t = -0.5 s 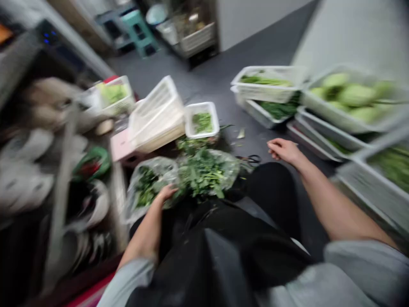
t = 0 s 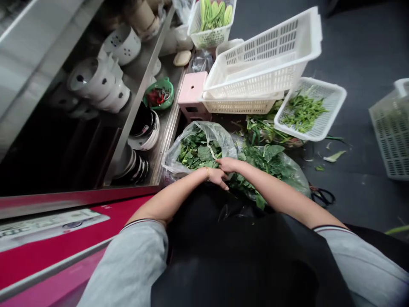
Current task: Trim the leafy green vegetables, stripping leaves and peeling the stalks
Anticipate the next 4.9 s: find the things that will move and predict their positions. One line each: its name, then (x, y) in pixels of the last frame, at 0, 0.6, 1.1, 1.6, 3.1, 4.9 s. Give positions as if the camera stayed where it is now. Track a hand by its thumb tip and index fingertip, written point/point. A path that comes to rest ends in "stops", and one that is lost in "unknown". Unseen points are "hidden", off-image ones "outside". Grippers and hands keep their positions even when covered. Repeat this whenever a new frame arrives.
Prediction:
clear plastic bag of leafy greens: (198, 149) (202, 150) (201, 155) (200, 162) stops
thick leafy green stalk: hidden (213, 154) (160, 99) (318, 187) (263, 182) (248, 202)
left hand: (225, 188)/(229, 181) (213, 167)/(213, 156) (197, 125)/(195, 125) (301, 193)/(281, 165) (255, 194)/(250, 197) unknown
right hand: (220, 165)/(217, 161) (237, 165)/(235, 153) (233, 167)/(234, 147) (320, 201)/(303, 188) (256, 187)/(262, 196) (252, 207)/(251, 200)

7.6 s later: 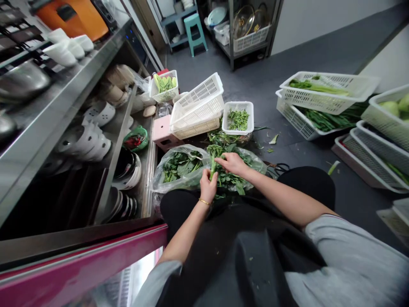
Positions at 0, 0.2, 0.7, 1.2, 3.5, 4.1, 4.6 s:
clear plastic bag of leafy greens: (181, 168) (181, 168) (181, 168) (181, 168) (178, 161) (178, 160) (175, 158)
thick leafy green stalk: (213, 171) (217, 180) (209, 179) (208, 178) hidden hidden hidden
bunch of leafy green stalks: hidden hidden hidden hidden (188, 163) (188, 163) (151, 152)
left hand: (218, 174)/(213, 177) (219, 171)/(216, 174) (206, 164)/(212, 173) (208, 161)/(210, 165) (193, 180)/(193, 181) (194, 171)/(191, 175) (147, 155)/(143, 159)
right hand: (214, 161)/(220, 166) (213, 167)/(217, 168) (210, 155)/(215, 157) (216, 161)/(215, 162) (197, 169)/(195, 168) (209, 173)/(209, 173) (206, 170)/(204, 169)

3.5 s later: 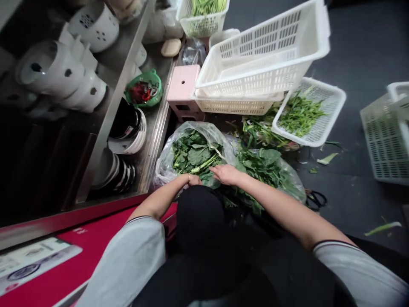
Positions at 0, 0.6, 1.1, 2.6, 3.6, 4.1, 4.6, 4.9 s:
clear plastic bag of leafy greens: (194, 154) (194, 153) (194, 169) (188, 176) stops
bunch of leafy green stalks: (206, 162) (205, 157) (155, 152) (242, 223) (255, 230) (271, 255) (221, 214) (248, 220)
left hand: (204, 182)/(203, 182) (208, 167)/(203, 168) (150, 147)/(143, 152) unknown
right hand: (216, 177)/(212, 172) (228, 185)/(227, 182) (235, 206)/(231, 197) (255, 211)/(252, 209) (272, 209)/(272, 208) (271, 213)/(270, 217) (271, 218)/(276, 217) (263, 196)/(259, 193)

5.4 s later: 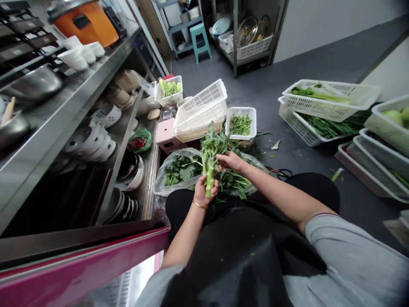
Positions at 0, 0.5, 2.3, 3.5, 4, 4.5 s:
bunch of leafy green stalks: (210, 165) (197, 165) (207, 164) (204, 167) (210, 165) (210, 164)
left hand: (206, 174)/(214, 173) (199, 169)/(202, 172) unknown
right hand: (217, 155)/(215, 163) (228, 183)/(228, 181) (209, 171)/(213, 171) (215, 162)/(216, 160) (212, 151)/(213, 152) (216, 148)/(218, 151)

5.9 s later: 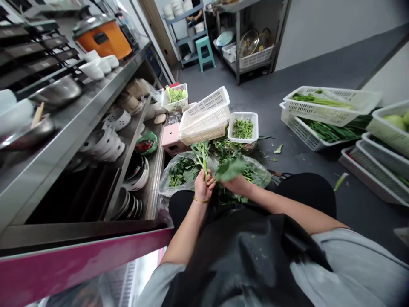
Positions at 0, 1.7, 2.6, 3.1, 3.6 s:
bunch of leafy green stalks: (204, 164) (210, 167) (219, 180) (206, 174) (220, 179)
left hand: (204, 167)/(209, 172) (210, 172)/(216, 177) (218, 173)/(221, 181) (208, 170)/(209, 171) (223, 173)/(221, 176)
right hand: (217, 174)/(216, 176) (222, 169)/(223, 173) (220, 178)/(222, 178) (232, 169)/(237, 167) (220, 172)/(223, 174)

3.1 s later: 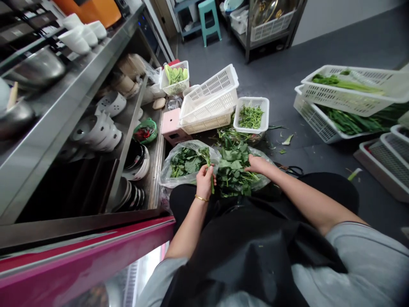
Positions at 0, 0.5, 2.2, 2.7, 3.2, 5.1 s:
bunch of leafy green stalks: (210, 171) (226, 176) outside hidden hidden hidden
left hand: (213, 167)/(213, 166) (230, 171)/(227, 173) (242, 173)/(239, 170) unknown
right hand: (239, 164)/(245, 162) (226, 168)/(229, 170) outside (260, 160)/(257, 159) (247, 160)/(249, 161) (236, 153)/(235, 144)

